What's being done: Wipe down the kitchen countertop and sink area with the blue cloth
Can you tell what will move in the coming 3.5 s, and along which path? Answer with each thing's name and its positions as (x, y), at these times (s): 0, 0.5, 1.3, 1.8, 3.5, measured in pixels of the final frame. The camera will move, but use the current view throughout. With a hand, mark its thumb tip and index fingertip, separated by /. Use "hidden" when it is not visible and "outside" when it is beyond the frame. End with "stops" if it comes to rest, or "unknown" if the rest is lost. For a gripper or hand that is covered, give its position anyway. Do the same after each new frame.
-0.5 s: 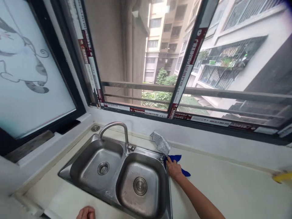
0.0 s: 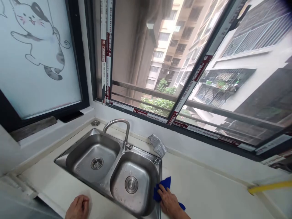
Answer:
blue cloth: (166, 190) (169, 168) (168, 181) (176, 212) hidden
right hand: (165, 204)/(158, 192) (165, 171)/(162, 163) (165, 186)/(161, 179) outside/(168, 214) unknown

